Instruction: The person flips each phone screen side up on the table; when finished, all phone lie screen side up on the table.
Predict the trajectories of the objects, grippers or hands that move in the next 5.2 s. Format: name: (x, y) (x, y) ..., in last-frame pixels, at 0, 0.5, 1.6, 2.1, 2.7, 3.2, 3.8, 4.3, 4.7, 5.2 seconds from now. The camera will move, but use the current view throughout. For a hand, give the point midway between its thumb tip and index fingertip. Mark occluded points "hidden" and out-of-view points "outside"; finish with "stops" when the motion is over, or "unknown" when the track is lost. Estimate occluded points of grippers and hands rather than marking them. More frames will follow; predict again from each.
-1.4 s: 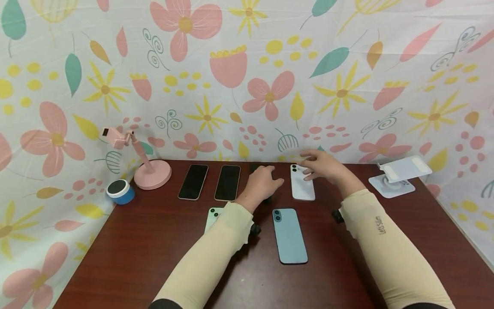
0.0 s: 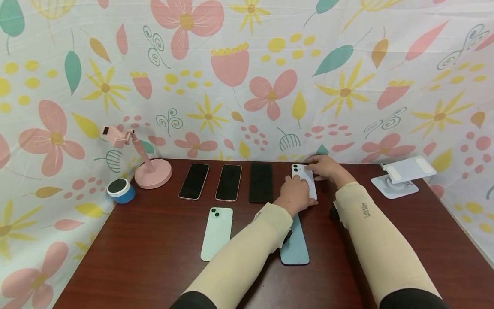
left hand: (318, 193) (318, 196) (320, 195) (317, 191) (314, 188) (309, 181) (306, 177) (305, 178) (303, 178) (300, 180)
right hand: (313, 165) (312, 167) (316, 167) (319, 163) (314, 158) (309, 157) (305, 158) (307, 159) (307, 162) (308, 165)

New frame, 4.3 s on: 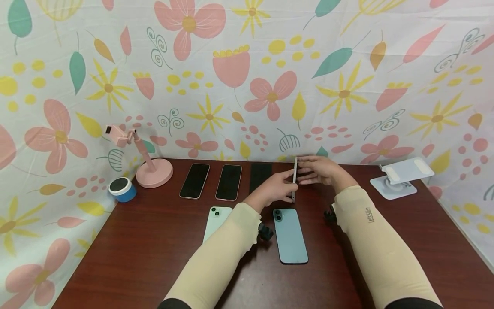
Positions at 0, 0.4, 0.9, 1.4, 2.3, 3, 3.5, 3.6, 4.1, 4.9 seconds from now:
left hand: (304, 178) (303, 178) (300, 180) (296, 185) (294, 189) (286, 178) (244, 183) (238, 185) (227, 217) (235, 246)
right hand: (307, 160) (307, 163) (308, 165) (307, 169) (307, 170) (308, 163) (289, 162) (282, 164) (252, 184) (235, 208)

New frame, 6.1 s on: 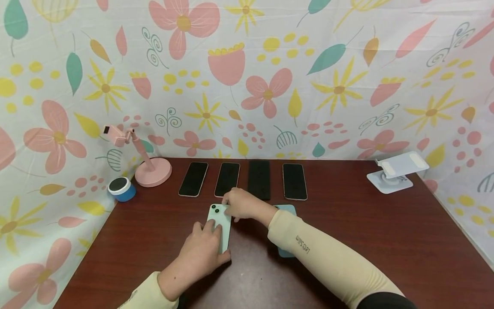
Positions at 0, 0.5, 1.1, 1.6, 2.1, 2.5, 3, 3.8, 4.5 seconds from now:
left hand: (232, 241) (231, 238) (231, 236) (229, 234) (223, 228) (221, 222) (217, 220) stops
right hand: (231, 210) (231, 209) (231, 207) (230, 204) (227, 200) (225, 199) (222, 198) (226, 202) (227, 206)

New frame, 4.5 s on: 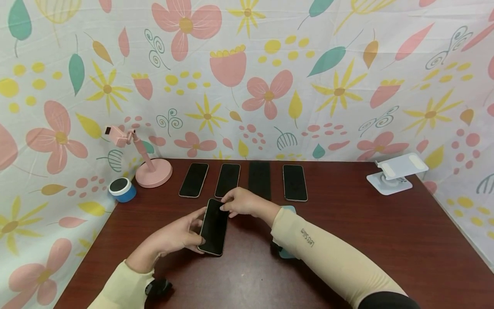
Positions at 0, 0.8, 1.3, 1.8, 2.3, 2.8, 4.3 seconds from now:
light blue phone: (286, 252) (286, 252) (286, 252) (286, 252) (286, 252) (286, 252) (288, 231)
left hand: (217, 223) (218, 225) (213, 226) (213, 219) (240, 212) (268, 215) (300, 245)
right hand: (228, 206) (229, 208) (227, 209) (227, 206) (255, 191) (282, 188) (292, 204)

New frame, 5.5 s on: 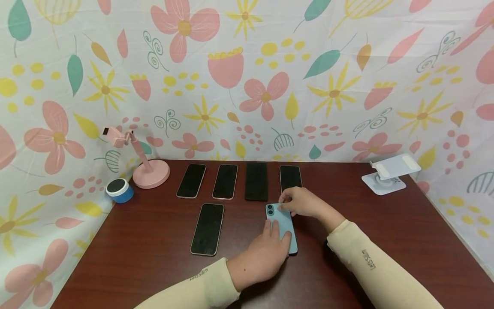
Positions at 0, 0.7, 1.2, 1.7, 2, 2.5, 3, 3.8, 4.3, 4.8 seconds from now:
light blue phone: (282, 228) (281, 223) (279, 223) (280, 224) (280, 223) (274, 221) (270, 220) (266, 223) (266, 223) (270, 224)
left hand: (295, 242) (301, 244) (301, 243) (302, 241) (300, 238) (290, 224) (285, 222) (278, 222) (278, 222) (282, 223)
right hand: (287, 206) (288, 204) (289, 204) (292, 202) (291, 199) (286, 196) (284, 195) (279, 196) stops

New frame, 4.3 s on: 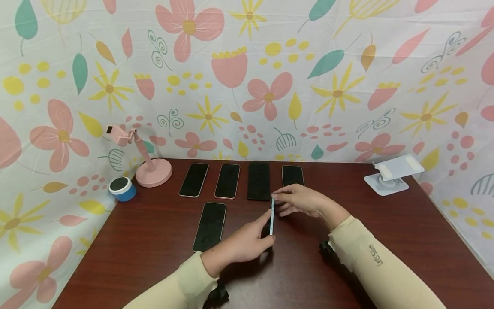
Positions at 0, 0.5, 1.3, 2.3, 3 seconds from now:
left hand: (281, 222) (284, 222) (282, 226) (274, 229) (275, 232)
right hand: (280, 196) (282, 197) (282, 201) (286, 206) (287, 209)

